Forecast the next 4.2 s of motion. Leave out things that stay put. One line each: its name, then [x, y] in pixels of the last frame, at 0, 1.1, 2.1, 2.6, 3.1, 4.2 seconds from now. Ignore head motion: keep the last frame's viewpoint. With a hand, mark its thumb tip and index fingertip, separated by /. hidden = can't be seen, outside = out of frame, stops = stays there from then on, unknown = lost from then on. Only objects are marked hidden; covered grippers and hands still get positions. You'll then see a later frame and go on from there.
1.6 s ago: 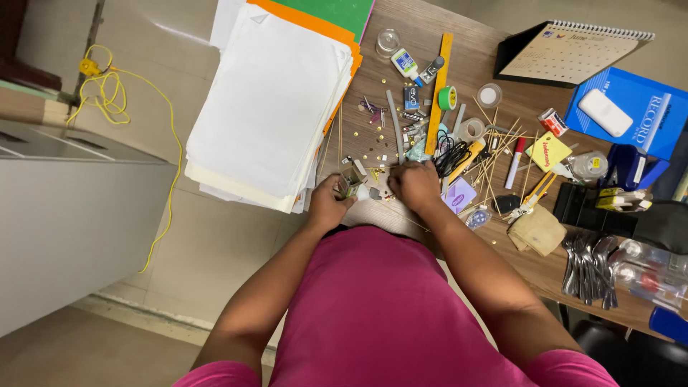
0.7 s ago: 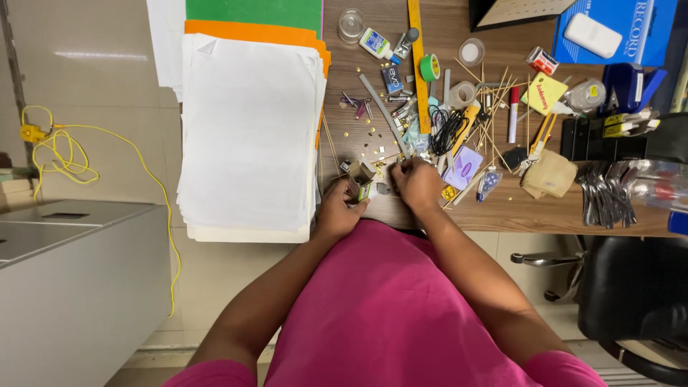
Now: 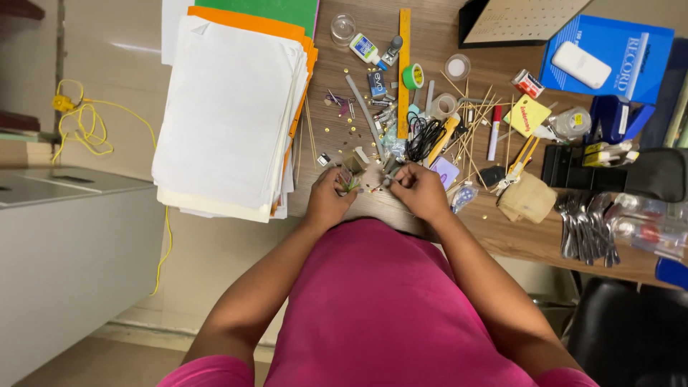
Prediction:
small cardboard staple box: [351, 172] [328, 182] [337, 175] stops
left hand: [357, 191]/[346, 172] [332, 199]/[320, 179] [337, 193]/[327, 173] [336, 198]/[321, 180] [337, 194]/[324, 172] [334, 194]/[322, 173]
right hand: [390, 186]/[399, 183] [358, 147]/[357, 140] [370, 153]/[365, 145] [358, 159]/[365, 158] [365, 165]/[368, 162] [358, 167]/[361, 160]

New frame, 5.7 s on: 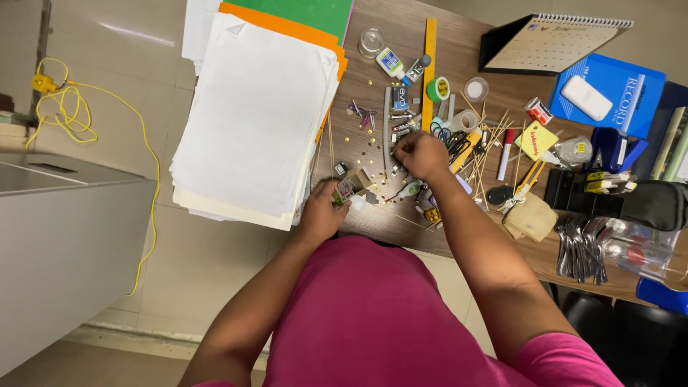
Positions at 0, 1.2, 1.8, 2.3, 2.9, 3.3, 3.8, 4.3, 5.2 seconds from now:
small cardboard staple box: [351, 185] [372, 174] [354, 188] [360, 177] [348, 172] [355, 180] [366, 184] [354, 193] [368, 192]
left hand: [349, 203]/[341, 184] [370, 195]/[360, 170] [364, 197]/[352, 172] [354, 190]/[349, 167] [350, 191]/[341, 170] [351, 197]/[345, 174] [360, 201]/[354, 180] [351, 206]/[345, 186] [366, 208]/[360, 187]
right hand: [398, 153]/[401, 149] [409, 158]/[407, 152] [393, 165]/[396, 157] [390, 192]/[392, 179] [408, 180]/[405, 169] [400, 178]/[403, 171] [383, 195]/[385, 174] [402, 186]/[398, 172] [393, 196]/[390, 182]

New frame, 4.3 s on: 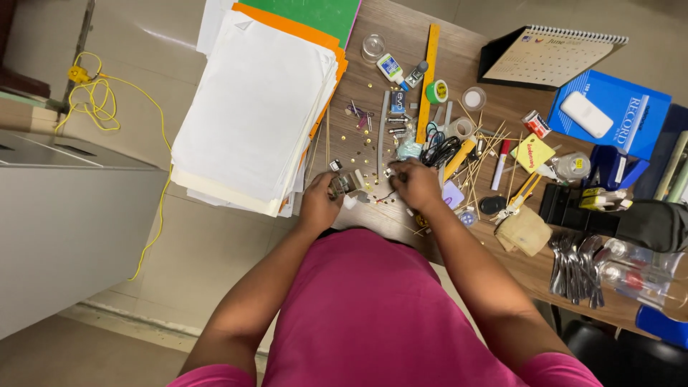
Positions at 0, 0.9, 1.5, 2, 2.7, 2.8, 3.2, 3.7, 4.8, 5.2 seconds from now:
small cardboard staple box: [346, 184] [360, 182] [342, 176] [352, 173] [363, 181] [365, 182] [349, 183] [351, 181] [339, 174] [340, 177]
left hand: [342, 196]/[337, 176] [356, 198]/[351, 177] [346, 194]/[338, 173] [350, 190]/[343, 171] [361, 200]/[357, 181] [360, 199]/[356, 177] [347, 201]/[340, 178] [348, 200]/[341, 178] [336, 193]/[328, 172] [337, 195]/[330, 175]
right hand: [395, 181]/[391, 167] [380, 183]/[377, 169] [384, 179]/[385, 174] [394, 175]/[396, 174] [377, 178]/[378, 169] [387, 168]/[389, 163] [383, 184]/[385, 180] [392, 177]/[395, 174] [371, 178]/[371, 171] [364, 182]/[363, 173]

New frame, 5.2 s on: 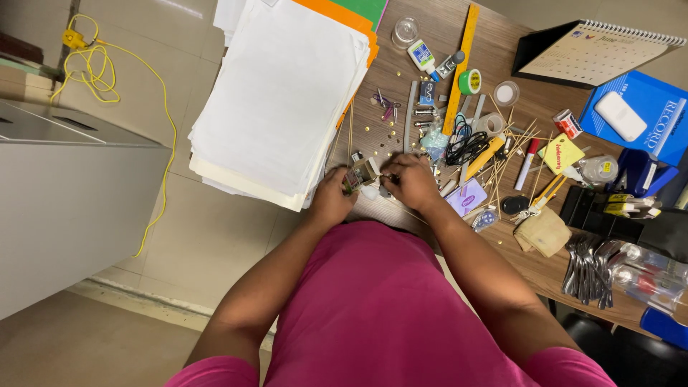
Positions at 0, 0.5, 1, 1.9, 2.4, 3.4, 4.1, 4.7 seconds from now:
small cardboard staple box: [360, 175] [364, 175] [358, 170] [375, 179] [366, 179] [349, 166] [357, 174] [363, 170]
left hand: [356, 194]/[351, 172] [360, 194]/[355, 174] [355, 189]/[348, 170] [370, 193]/[367, 169] [365, 195]/[357, 170] [361, 182]/[343, 160] [356, 187]/[347, 164] [365, 186]/[355, 164]
right hand: [384, 183]/[384, 173] [394, 175]/[393, 171] [377, 173]/[376, 158] [432, 146]/[428, 142] [414, 153]/[414, 145] [404, 138]/[403, 128] [391, 135]/[396, 129] [377, 175]/[377, 156]

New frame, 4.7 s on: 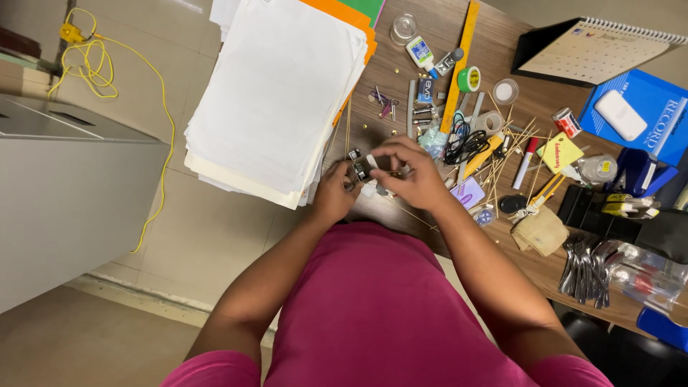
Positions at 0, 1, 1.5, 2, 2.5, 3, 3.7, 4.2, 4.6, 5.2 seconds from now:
small cardboard staple box: [361, 170] [349, 179] [352, 171] [348, 168] [351, 168] [349, 165] [348, 169] [351, 169] [352, 167] [345, 163]
right hand: [375, 175]/[374, 156] [397, 169]/[396, 160] [366, 177]/[359, 169] [401, 155]/[398, 147] [388, 145]/[389, 135] [385, 148]/[391, 142] [390, 151]/[391, 145] [388, 150]/[390, 147] [379, 157]/[377, 156] [393, 145]/[392, 141]

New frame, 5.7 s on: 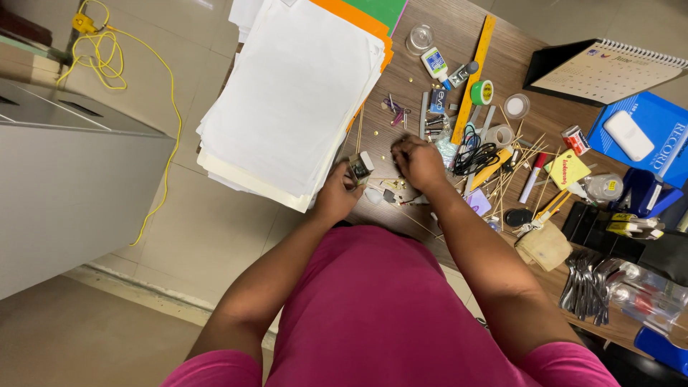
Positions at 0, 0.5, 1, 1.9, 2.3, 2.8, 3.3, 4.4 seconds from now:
small cardboard staple box: [359, 168] [361, 169] [359, 173] [367, 169] [360, 172] [364, 176] [375, 174] [368, 178]
left hand: [364, 188]/[350, 162] [363, 189]/[352, 164] [361, 194]/[352, 171] [376, 190]/[367, 166] [366, 194]/[353, 166] [365, 196]/[358, 170] [369, 190]/[366, 170] [370, 196]/[364, 172]
right hand: [397, 155]/[396, 150] [391, 158]/[388, 150] [391, 164]/[394, 157] [423, 160]/[416, 152] [411, 157]/[415, 151] [408, 156]/[414, 154] [417, 173]/[420, 172] [429, 200]/[441, 186]

